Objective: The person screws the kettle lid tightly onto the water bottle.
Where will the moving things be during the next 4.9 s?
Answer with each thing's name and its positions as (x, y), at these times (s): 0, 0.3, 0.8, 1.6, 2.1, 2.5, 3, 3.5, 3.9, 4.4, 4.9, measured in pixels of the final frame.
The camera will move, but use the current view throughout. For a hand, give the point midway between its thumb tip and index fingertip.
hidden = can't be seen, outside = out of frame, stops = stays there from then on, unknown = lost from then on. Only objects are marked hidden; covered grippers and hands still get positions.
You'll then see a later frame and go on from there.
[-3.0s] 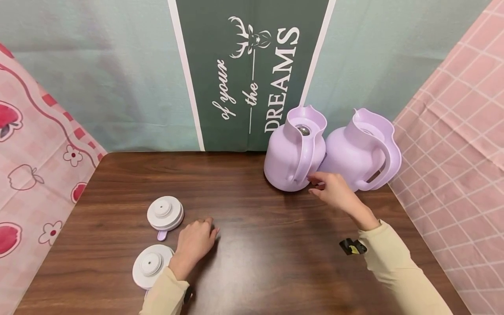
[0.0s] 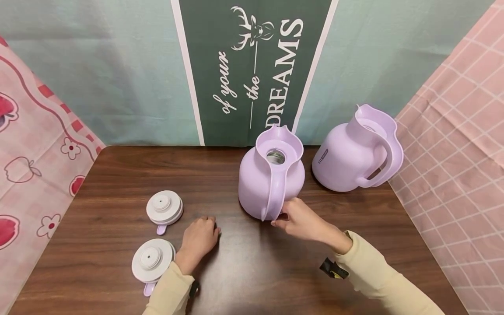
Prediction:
white and lilac kettle lid: (165, 208) (165, 208) (165, 208) (165, 208) (165, 208) (165, 208) (167, 209) (167, 209) (166, 208) (174, 199) (179, 193)
left hand: (219, 231) (219, 230) (217, 225) (182, 203) (172, 191) (173, 194) (175, 204) (174, 204) (173, 202) (179, 190) (184, 188)
right hand: (277, 223) (274, 229) (270, 233) stops

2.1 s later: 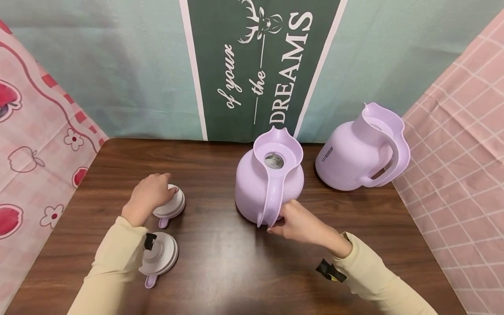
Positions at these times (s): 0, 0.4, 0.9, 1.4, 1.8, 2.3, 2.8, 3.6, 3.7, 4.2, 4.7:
white and lilac kettle lid: (169, 203) (169, 203) (171, 203) (170, 203) (170, 202) (177, 193) (183, 188) (199, 176) (200, 173) (207, 161) (218, 145)
left hand: (175, 185) (176, 189) (178, 199) (177, 199) (176, 197) (182, 185) (187, 183) (199, 173) (200, 170) (209, 154) (217, 137)

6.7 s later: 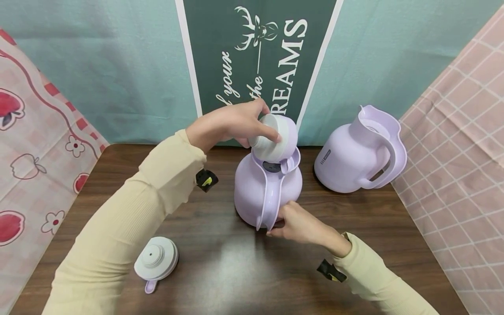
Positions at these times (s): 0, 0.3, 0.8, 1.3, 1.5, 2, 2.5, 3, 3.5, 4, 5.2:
white and lilac kettle lid: (276, 139) (278, 141) (278, 145) (275, 150) (275, 151) (274, 151) (276, 150) (276, 150) (276, 151) (276, 151) (279, 146)
left hand: (279, 127) (281, 128) (282, 132) (276, 139) (277, 137) (278, 133) (280, 141) (279, 141) (277, 142) (277, 142) (279, 138)

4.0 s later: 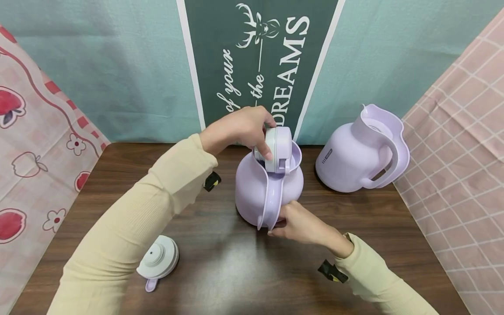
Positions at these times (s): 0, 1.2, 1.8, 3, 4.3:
white and lilac kettle lid: (277, 150) (280, 144) (285, 142) (278, 148) (278, 149)

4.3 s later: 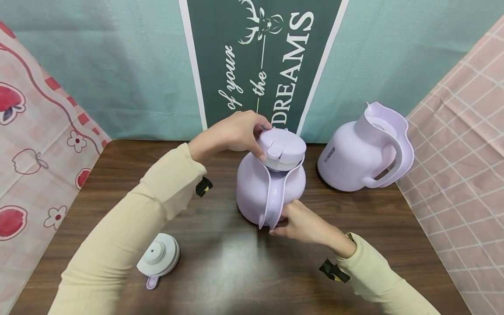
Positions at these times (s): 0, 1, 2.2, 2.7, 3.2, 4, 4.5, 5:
left hand: (273, 143) (278, 143) (273, 145) (276, 142) (276, 146) (265, 145) (268, 132) (262, 135)

